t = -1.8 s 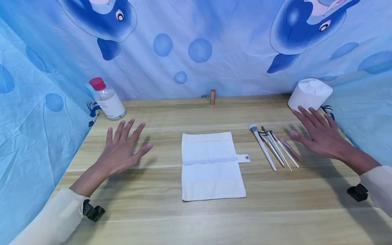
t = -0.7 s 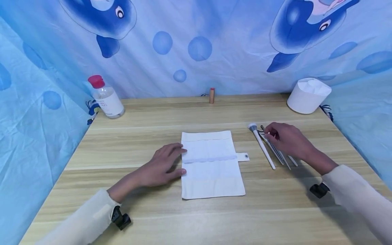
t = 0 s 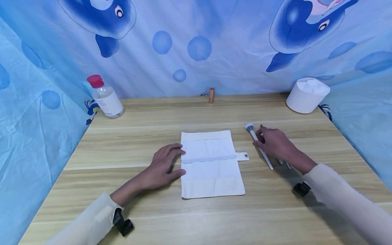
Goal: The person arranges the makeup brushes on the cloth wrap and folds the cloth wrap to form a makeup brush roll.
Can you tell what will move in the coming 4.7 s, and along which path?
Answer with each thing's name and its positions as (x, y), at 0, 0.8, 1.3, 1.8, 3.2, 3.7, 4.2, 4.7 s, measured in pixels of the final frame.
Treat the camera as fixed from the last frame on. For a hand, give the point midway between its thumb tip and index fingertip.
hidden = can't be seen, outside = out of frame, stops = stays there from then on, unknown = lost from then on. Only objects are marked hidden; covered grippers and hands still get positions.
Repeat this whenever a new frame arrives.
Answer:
large white brush with fluffy gray bristles: (259, 145) (219, 124) (197, 127) (189, 142) (189, 159) stops
silver brush with wide flat head: (270, 146) (270, 146) (270, 146) (270, 146) (270, 146) (270, 146) (266, 144) (259, 136)
right hand: (254, 140) (216, 117) (194, 117) (186, 127) (200, 140) (263, 135) (263, 142) (258, 135)

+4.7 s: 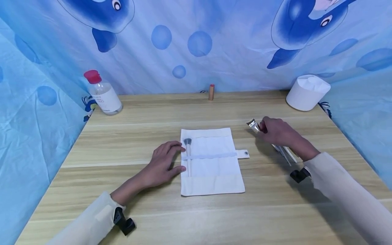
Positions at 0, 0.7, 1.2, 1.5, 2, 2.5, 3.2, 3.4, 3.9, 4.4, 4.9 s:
silver brush with wide flat head: (260, 133) (217, 123) (201, 134) (200, 144) (202, 159) stops
thin brush with long dark metal ferrule: (272, 141) (272, 141) (272, 141) (272, 141) (272, 141) (272, 141) (273, 140) (273, 140) (269, 138) (258, 132) (229, 127)
right hand: (258, 132) (213, 113) (200, 124) (197, 129) (198, 143) (200, 147) (260, 128) (268, 133) (263, 135) (254, 131) (221, 118)

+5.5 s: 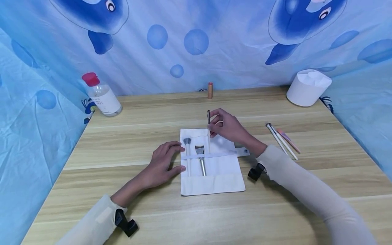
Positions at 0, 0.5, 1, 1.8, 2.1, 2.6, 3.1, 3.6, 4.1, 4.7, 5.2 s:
thin brush with long dark metal ferrule: (209, 131) (209, 144) (209, 155) (210, 159) stops
slim white brush with small round tip: (279, 143) (279, 143) (279, 143) (279, 143) (279, 142) (274, 140) (242, 125) (221, 127) (217, 140) (218, 149) (216, 156)
right hand: (206, 120) (204, 129) (204, 141) (248, 127) (271, 134) (265, 132) (237, 113) (219, 114) (214, 125) (214, 135) (216, 146)

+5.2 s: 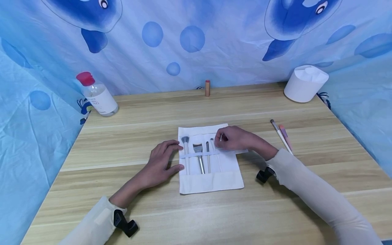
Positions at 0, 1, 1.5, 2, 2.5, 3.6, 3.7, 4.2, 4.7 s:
white brush with tapered gray tip: (282, 137) (278, 139) (272, 136) (263, 135) (252, 125) (223, 123) (222, 127) (221, 140) (223, 151)
right hand: (214, 145) (272, 128) (271, 128) (255, 121) (247, 109) (220, 111) (218, 113) (216, 126) (218, 136)

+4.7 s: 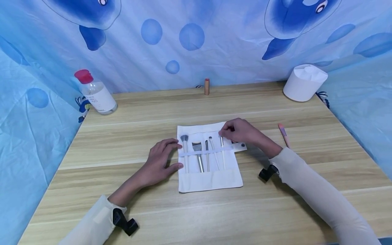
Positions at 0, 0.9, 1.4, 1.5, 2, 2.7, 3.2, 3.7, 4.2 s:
small pink makeup brush: (285, 136) (285, 136) (284, 138) (284, 138) (268, 129) (228, 128) (228, 145) (230, 156) (230, 158)
right hand: (218, 135) (280, 127) (282, 132) (279, 134) (259, 124) (225, 118) (224, 135) (226, 145) (215, 147)

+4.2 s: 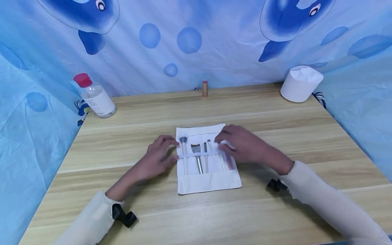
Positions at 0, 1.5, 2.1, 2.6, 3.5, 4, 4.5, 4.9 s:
white cloth brush wrap: (208, 159) (202, 140) stops
large white brush with fluffy gray bristles: (185, 156) (203, 157) hidden hidden hidden hidden hidden hidden
silver brush with wide flat head: (198, 159) (207, 145) (207, 145) (207, 145) (205, 143) (205, 143) hidden hidden
thin brush with long dark metal ferrule: (206, 158) (205, 139) (206, 139) (206, 139) (205, 140) (204, 140) (204, 144) hidden
slim white brush with small round tip: (213, 156) (204, 135) (204, 135) (204, 135) (203, 137) (203, 136) (202, 140) (202, 140)
white brush with tapered gray tip: (221, 157) (204, 128) (204, 128) (204, 128) (203, 130) stops
small pink makeup brush: (228, 159) (206, 123) (206, 123) (206, 124) (205, 126) stops
left hand: (174, 151) (172, 162) (174, 152) (177, 157) (178, 150) (178, 154) (175, 151) (177, 142)
right hand: (214, 148) (229, 158) (225, 151) (227, 155) (224, 149) (224, 148) (221, 150) (222, 143)

